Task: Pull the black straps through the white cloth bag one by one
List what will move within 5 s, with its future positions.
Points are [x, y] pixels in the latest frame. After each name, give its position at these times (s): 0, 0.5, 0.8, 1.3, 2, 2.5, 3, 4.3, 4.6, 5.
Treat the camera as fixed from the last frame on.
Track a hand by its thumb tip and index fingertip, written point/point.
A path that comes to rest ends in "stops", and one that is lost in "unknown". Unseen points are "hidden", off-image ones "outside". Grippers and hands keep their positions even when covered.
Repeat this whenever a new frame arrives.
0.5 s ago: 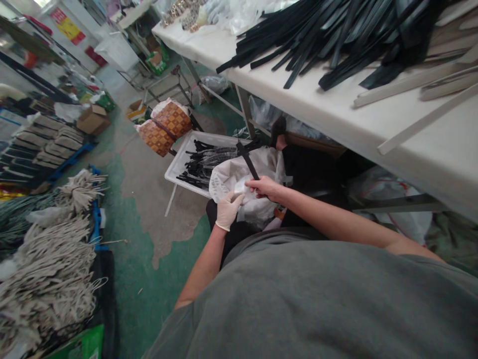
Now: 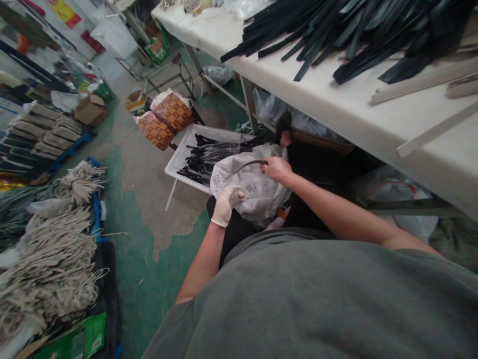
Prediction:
black strap: [255, 163] [247, 155] [245, 157] [256, 194] [259, 210] [258, 207] [252, 204] [251, 200] [257, 195] [265, 238]
clear plastic sleeve: hidden [251, 205] [256, 201] [152, 198] [216, 208] [217, 209] [213, 211] [200, 213] [203, 212] [209, 218]
left hand: [232, 185]/[239, 188] [252, 198]/[253, 199] [263, 216]/[264, 216] [108, 201]/[112, 197] [219, 205]/[225, 206] [221, 206]/[226, 208] [224, 206]/[228, 208] [212, 201]/[215, 201] [217, 201]/[221, 202] [240, 205]/[249, 203]
right hand: [255, 169]/[257, 173] [247, 173]/[251, 173] [246, 173]/[249, 174] [260, 195]/[263, 199] [262, 211]/[267, 216] [257, 208]/[261, 212] [249, 207]/[244, 200] [295, 249]/[267, 222] [275, 208]/[259, 204] [240, 206]/[236, 211]

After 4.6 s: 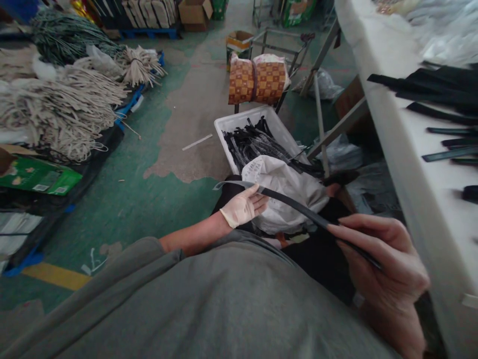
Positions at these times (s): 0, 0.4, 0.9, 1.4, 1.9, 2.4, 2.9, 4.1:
white cloth bag: [285, 191] [285, 191] [285, 191] [285, 191] [285, 191] [285, 191] [285, 191] [282, 177]
black strap: [314, 216] [280, 250] [259, 243] [300, 222] [326, 224] [317, 209] [299, 161] [267, 168]
clear plastic sleeve: [239, 183] [243, 193] [237, 212] [260, 238] [282, 235] [288, 191] [290, 157] [262, 162]
left hand: [257, 186]/[261, 190] [278, 208]/[289, 214] [228, 169]/[233, 166] [290, 226]/[293, 228] [304, 239]/[293, 245] [261, 149]/[260, 155] [269, 145]/[265, 141] [274, 193]/[270, 195]
right hand: [332, 242]/[328, 229] [283, 209]/[273, 209] [320, 246]/[308, 253] [345, 197]/[326, 195] [388, 214]/[368, 210] [373, 239]/[373, 236] [325, 178]/[321, 177] [270, 177]/[274, 173]

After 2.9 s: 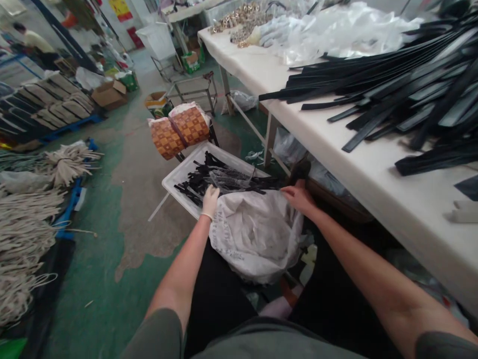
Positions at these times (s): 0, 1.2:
white cloth bag: [255, 231] [245, 215]
black strap: [252, 188] [235, 197]
clear plastic sleeve: [243, 188] [228, 194]
left hand: [217, 188]/[212, 184] [249, 234]/[247, 238]
right hand: [284, 193]/[280, 192] [243, 204]/[245, 197]

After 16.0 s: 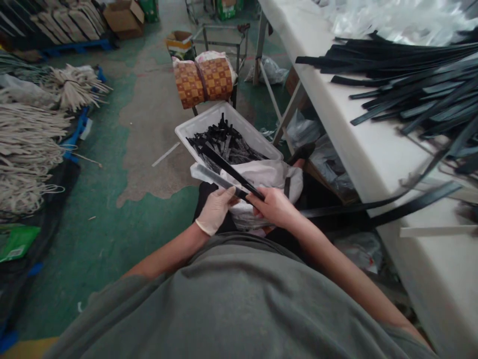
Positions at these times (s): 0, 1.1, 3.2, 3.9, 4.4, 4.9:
small bunch of black straps: [258, 194] [239, 198] [245, 209] [242, 206] [241, 200] [239, 200]
clear plastic sleeve: [209, 177] [200, 191] [207, 201] [203, 182] [212, 184] [216, 187]
left hand: [235, 187]/[234, 190] [215, 191]/[222, 194] [146, 196]/[156, 194] [218, 191]/[224, 193] stops
right hand: [250, 198]/[257, 209] [233, 206]/[243, 217] [237, 221]/[250, 233] [232, 212]/[236, 221] [233, 206]/[237, 215] [228, 204]/[229, 213]

